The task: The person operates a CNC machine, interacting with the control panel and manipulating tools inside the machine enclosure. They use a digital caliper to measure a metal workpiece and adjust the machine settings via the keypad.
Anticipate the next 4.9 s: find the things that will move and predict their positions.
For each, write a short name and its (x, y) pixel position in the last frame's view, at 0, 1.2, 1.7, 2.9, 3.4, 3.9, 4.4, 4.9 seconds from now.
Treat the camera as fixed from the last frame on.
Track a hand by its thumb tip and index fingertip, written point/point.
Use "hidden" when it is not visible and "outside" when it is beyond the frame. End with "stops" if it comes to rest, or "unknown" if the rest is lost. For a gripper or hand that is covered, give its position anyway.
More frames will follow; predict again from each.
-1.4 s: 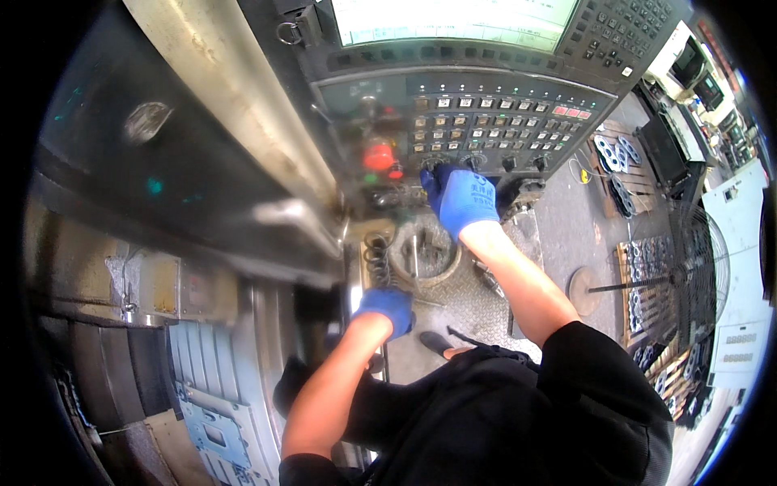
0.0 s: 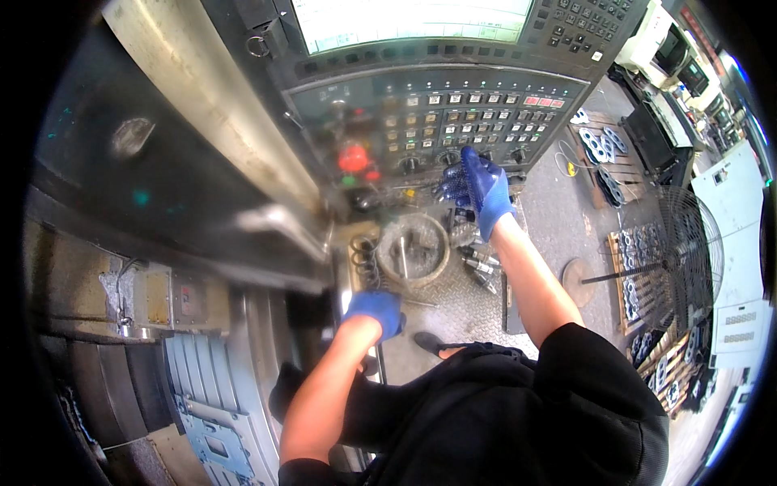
steel tapered tool holder with thin tool: (481, 264) (481, 264) (481, 264) (481, 264) (483, 263) (479, 270) (443, 385) outside
left hand: (400, 314)/(392, 307) (401, 330)/(394, 319) (421, 363)/(417, 358) (487, 443)/(484, 440) (514, 442)/(517, 441) (494, 419)/(493, 419) (451, 386)/(454, 371) outside
right hand: (467, 146)/(454, 162) (470, 151)/(463, 164) (504, 314)/(503, 319) (525, 304)/(529, 301) (499, 270)/(504, 265) (491, 267)/(496, 270) (486, 363)/(482, 363) outside

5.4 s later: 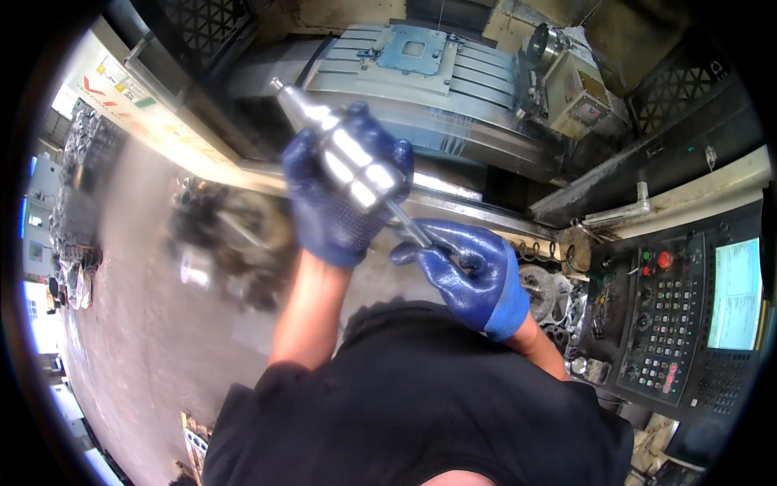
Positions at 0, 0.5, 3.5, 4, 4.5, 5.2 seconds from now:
steel tapered tool holder with thin tool: (348, 158) (416, 102) outside outside outside outside
left hand: (300, 135)/(360, 107) (430, 100)/(434, 101) outside outside (421, 67)/(424, 69) (367, 148)/(377, 148)
right hand: (421, 259)/(411, 222) (424, 200)/(417, 197) unknown

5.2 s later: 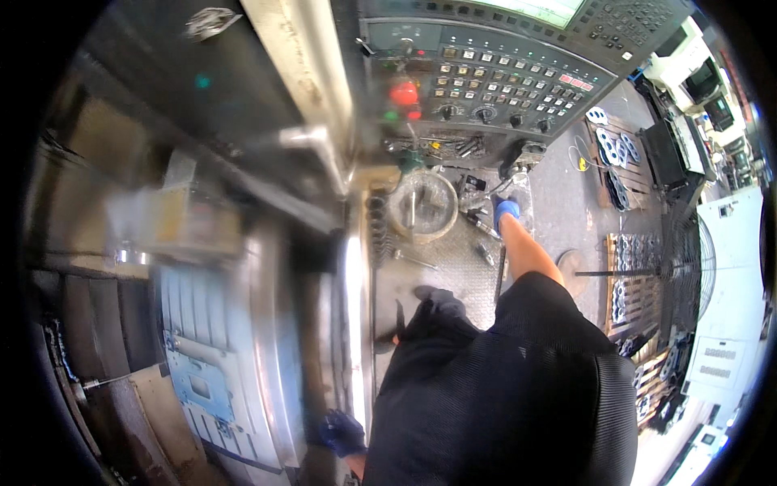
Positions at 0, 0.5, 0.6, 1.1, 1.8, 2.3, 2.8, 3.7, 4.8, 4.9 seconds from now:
black handwheel jog pendant: (520, 163) (528, 198) (509, 208) (342, 351) (315, 434) (313, 412) (323, 394) (323, 386) (313, 395) (316, 400)
left hand: (327, 421)/(325, 414) (346, 382)/(351, 366) (363, 359)/(360, 343) (351, 358)/(356, 321) (332, 457)/(312, 384) (341, 422)/(318, 369) (351, 408)/(328, 373) (354, 405)/(326, 378) (349, 423)/(311, 397) (350, 423)/(313, 398)
right hand: (493, 197)/(495, 197) (510, 220)/(507, 220) (497, 237)/(494, 237) (411, 353)/(401, 329) (367, 418)/(350, 411) (372, 407)/(361, 401) (367, 391)/(362, 389) (370, 388)/(364, 384) (361, 395)/(353, 393) (366, 400)/(359, 399)

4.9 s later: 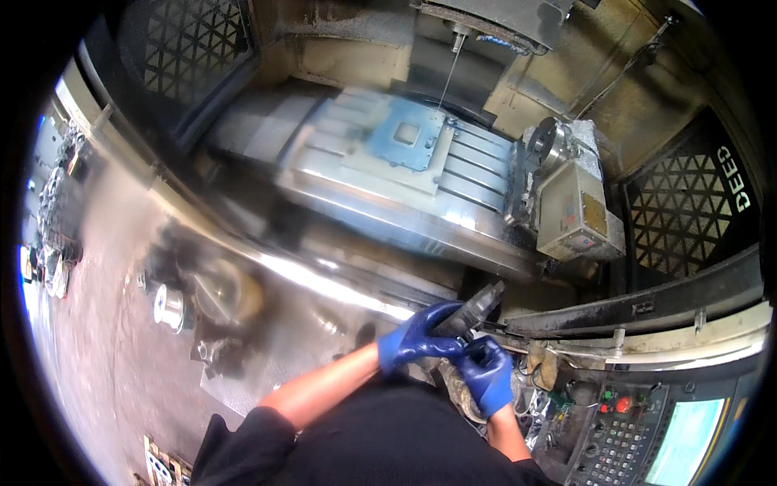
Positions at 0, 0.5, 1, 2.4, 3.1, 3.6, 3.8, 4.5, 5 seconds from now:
left hand: (464, 349)/(469, 308) (468, 351)/(473, 312) (466, 351)/(475, 316) (458, 355)/(467, 319) (462, 356)/(471, 324) (457, 358)/(468, 319) (457, 358)/(468, 322) (463, 359)/(475, 320) (462, 361)/(475, 319)
right hand: (456, 357)/(460, 351) (464, 359)/(469, 356) (465, 359)/(470, 355) (456, 366)/(460, 363) (456, 367)/(460, 364) (456, 366)/(459, 362) (454, 372)/(456, 367) (457, 370)/(461, 367) (460, 366)/(464, 360)

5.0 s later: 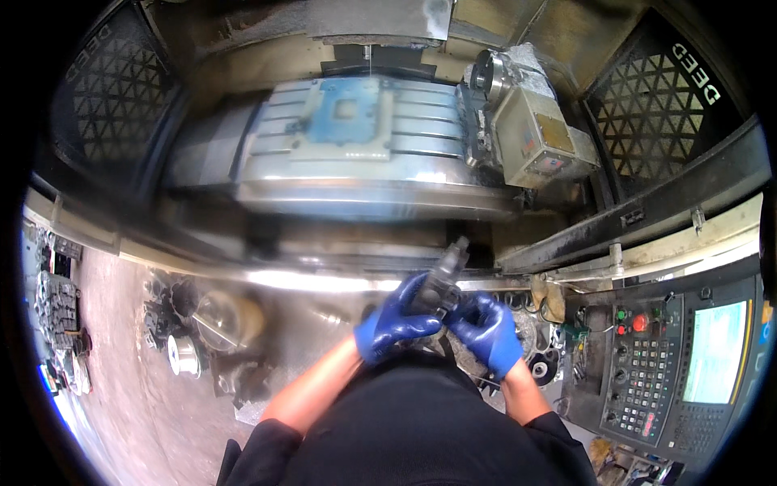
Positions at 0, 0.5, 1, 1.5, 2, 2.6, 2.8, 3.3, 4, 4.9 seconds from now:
black handwheel jog pendant: (441, 281) (417, 277) (393, 270) (388, 257) (381, 243) (379, 229) (383, 228) (419, 221) (420, 219) (412, 189)
left hand: (444, 323)/(450, 275) (415, 311)/(432, 287) (388, 302)/(408, 284) (388, 292)/(397, 259) (378, 271)/(389, 242) (382, 254)/(382, 228) (386, 251)/(382, 230) (423, 236)/(411, 219) (423, 227)/(415, 218) (404, 198)/(409, 191)
right hand: (448, 327)/(450, 320) (438, 310)/(443, 286) (416, 295)/(417, 278) (403, 290)/(405, 284) (390, 281)/(394, 276) (388, 264)/(391, 255) (394, 258)/(395, 250) (425, 247)/(427, 241) (426, 243)/(427, 239) (406, 203)/(409, 201)

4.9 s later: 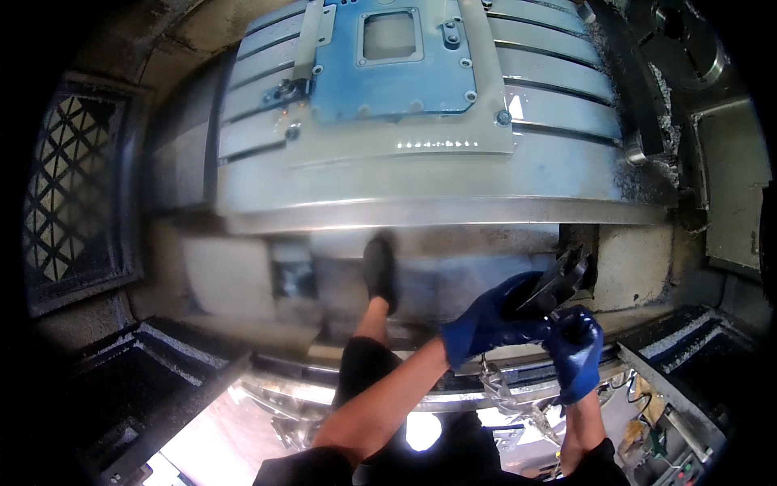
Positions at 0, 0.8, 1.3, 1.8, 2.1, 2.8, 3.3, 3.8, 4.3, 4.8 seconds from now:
black handwheel jog pendant: (554, 289) (545, 266) (546, 259) (554, 263) (546, 253) (553, 252) (546, 247) (535, 244) (542, 233) (534, 227)
left hand: (541, 334)/(541, 273) (520, 288)/(535, 271) (503, 262)/(527, 264) (547, 285)/(547, 264) (536, 276)/(533, 253) (539, 277)/(540, 247) (533, 277)/(534, 243) (520, 274)/(527, 244) (511, 257)/(533, 239) (513, 254)/(529, 235)
right hand: (540, 331)/(548, 330) (557, 304)/(571, 277) (556, 289)/(566, 267) (562, 332)/(558, 329) (558, 327)/(564, 308) (561, 336)/(556, 327) (570, 332)/(565, 315) (568, 326)/(562, 311) (554, 277)/(569, 250) (549, 270)/(556, 255)

